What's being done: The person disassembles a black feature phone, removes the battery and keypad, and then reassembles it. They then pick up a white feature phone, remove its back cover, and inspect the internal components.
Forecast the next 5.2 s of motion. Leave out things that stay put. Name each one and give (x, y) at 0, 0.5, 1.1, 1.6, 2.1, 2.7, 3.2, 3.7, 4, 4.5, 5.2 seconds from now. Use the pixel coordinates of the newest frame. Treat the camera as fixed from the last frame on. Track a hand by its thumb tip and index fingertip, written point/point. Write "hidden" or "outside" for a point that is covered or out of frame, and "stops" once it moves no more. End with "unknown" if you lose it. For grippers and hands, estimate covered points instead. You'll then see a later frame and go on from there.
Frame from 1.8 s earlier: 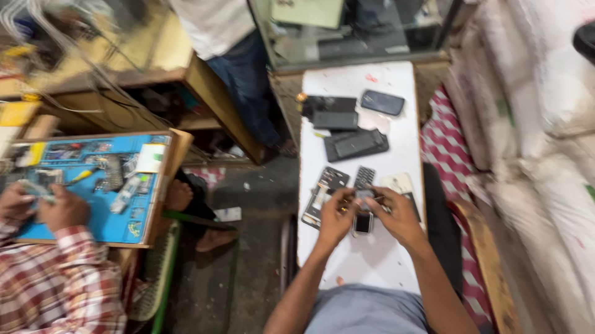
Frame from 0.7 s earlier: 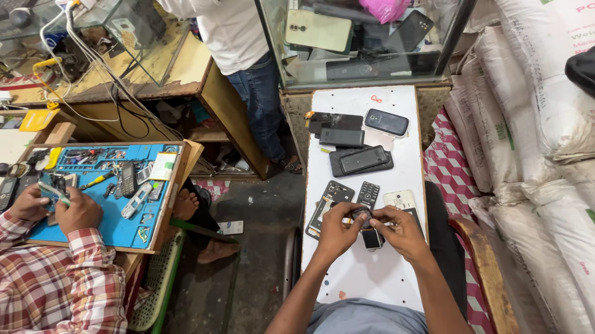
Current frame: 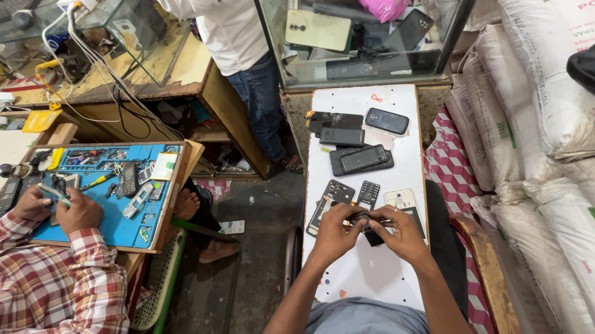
black feature phone with exposed circuit board: (369, 228) (366, 201) (373, 211) (368, 205) stops
left hand: (365, 221)/(364, 210) (352, 214)/(345, 207) (365, 219)/(363, 208) (362, 214)/(360, 206) (366, 218)/(356, 196) (364, 216)/(351, 189) (360, 220)/(361, 205) (366, 206)/(362, 197) (367, 201)/(365, 197) (367, 192)/(370, 180) (360, 193)/(357, 184)
right hand: (371, 222)/(367, 215) (375, 222)/(388, 191) (376, 221)/(375, 203) (371, 223)/(371, 208) (373, 226)/(372, 211) (373, 227)/(372, 208) (376, 230)/(376, 208) stops

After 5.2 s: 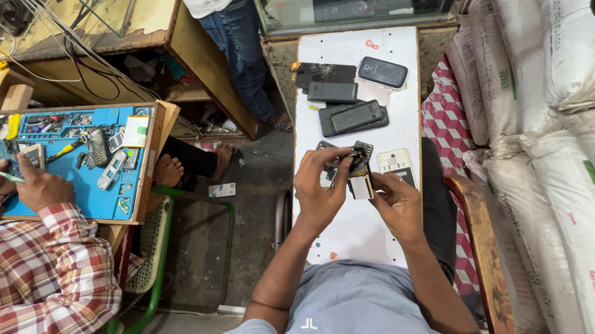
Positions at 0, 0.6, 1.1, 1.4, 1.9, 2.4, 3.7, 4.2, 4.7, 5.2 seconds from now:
black feature phone with exposed circuit board: (359, 174) (358, 175) (358, 179) (358, 178) (356, 178) (359, 179) (361, 188) (359, 191) stops
left hand: (350, 159)/(346, 150) (347, 156)/(344, 146) (351, 164)/(351, 154) (352, 164)/(350, 155) (347, 159)/(343, 132) (338, 163)/(333, 145) (356, 189)/(349, 169) (355, 188)/(347, 172) (353, 189)/(346, 183) (354, 189)/(344, 188)
right hand: (369, 195)/(369, 174) (368, 196)/(370, 175) (367, 194)/(369, 176) (368, 193)/(369, 176) (366, 194)/(367, 176) (370, 195)/(372, 178) (370, 207)/(370, 187) (367, 209)/(368, 190) stops

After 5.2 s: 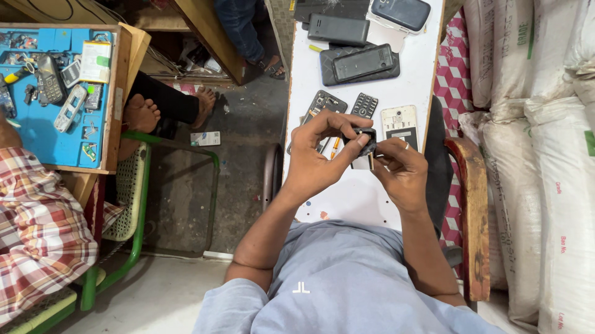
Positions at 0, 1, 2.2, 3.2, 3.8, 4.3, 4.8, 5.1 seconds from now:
black feature phone with exposed circuit board: (363, 148) (361, 152) (366, 149) (373, 160) (369, 160) (374, 157) stops
left hand: (362, 139)/(351, 137) (358, 139)/(353, 123) (359, 135)/(355, 124) (372, 141)/(363, 129) (364, 143)/(364, 135) (371, 150)/(371, 133) (369, 152)/(373, 141) (370, 147)/(372, 135)
right hand: (369, 163)/(374, 147) (367, 169)/(371, 151) (370, 166)/(375, 147) (385, 146)/(380, 139) (377, 146)/(374, 138) (382, 150)/(379, 138) (379, 151)/(379, 140) (377, 150)/(375, 140)

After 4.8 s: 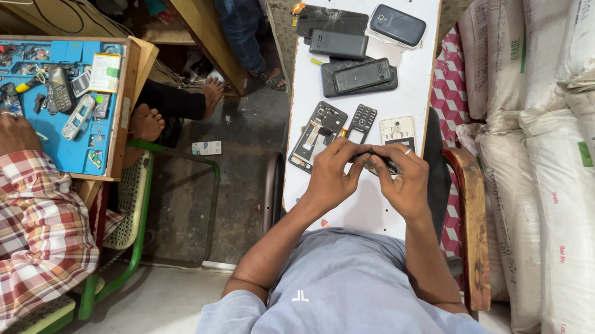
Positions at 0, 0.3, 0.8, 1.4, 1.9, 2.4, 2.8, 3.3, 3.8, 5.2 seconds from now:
black feature phone with exposed circuit board: (377, 163) (373, 165) (367, 162) (368, 154) (368, 152) (369, 153) (368, 164) stops
right hand: (374, 156)/(374, 146) (372, 155)/(370, 146) (373, 156)/(374, 137) (384, 152)/(391, 137) (378, 154)/(382, 135) (376, 153)/(378, 141) (387, 159)/(390, 144) (396, 160)/(394, 143) (404, 163)/(396, 144) (411, 156)/(399, 150)

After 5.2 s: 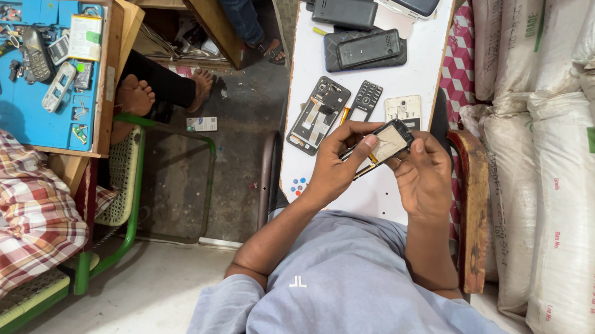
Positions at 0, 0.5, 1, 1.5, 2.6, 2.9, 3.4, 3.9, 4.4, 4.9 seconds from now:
black feature phone with exposed circuit board: (377, 149) (384, 142) (394, 132) (388, 131) (380, 142) (378, 149) (377, 157) (382, 150) stops
left hand: (374, 140)/(381, 129) (380, 154)/(375, 128) (377, 157)/(370, 130) (377, 153)/(369, 128) (385, 143)/(375, 128) (386, 144)/(388, 125) (388, 151)/(390, 134) (394, 163)/(388, 130) (384, 162)/(388, 138) (384, 165)/(396, 144)
right hand: (422, 143)/(408, 136) (397, 148)/(405, 129) (408, 137)/(417, 123) (399, 133)/(412, 109) (409, 143)/(410, 123) (402, 149)/(402, 131) (408, 153)/(400, 143) (406, 143)/(400, 133) (399, 148)/(397, 132) (402, 155)/(398, 139)

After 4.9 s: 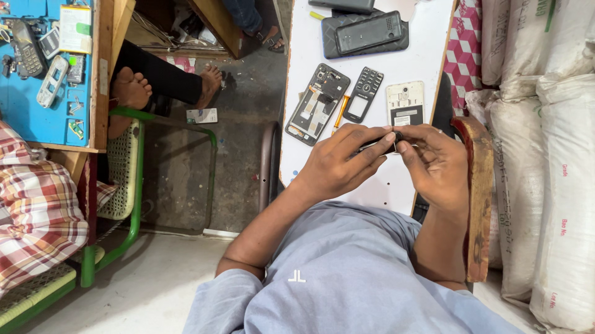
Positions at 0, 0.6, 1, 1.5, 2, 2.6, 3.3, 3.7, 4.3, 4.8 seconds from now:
black feature phone with exposed circuit board: (379, 143) (368, 136) (371, 132) (370, 136) (377, 137) (381, 140) (374, 140) stops
left hand: (382, 158)/(393, 135) (366, 146)/(360, 126) (349, 136)/(349, 124) (350, 131)/(353, 116) (337, 124)/(358, 117) (336, 128)/(362, 122) (361, 144)/(360, 117) (365, 143)/(361, 113) (344, 132)/(355, 111) (341, 134)/(351, 104)
right hand: (401, 147)/(397, 130) (405, 132)/(406, 118) (409, 131)/(412, 116) (407, 134)/(400, 120) (418, 135)/(409, 121) (425, 141)/(418, 123) (410, 139)/(413, 122) stops

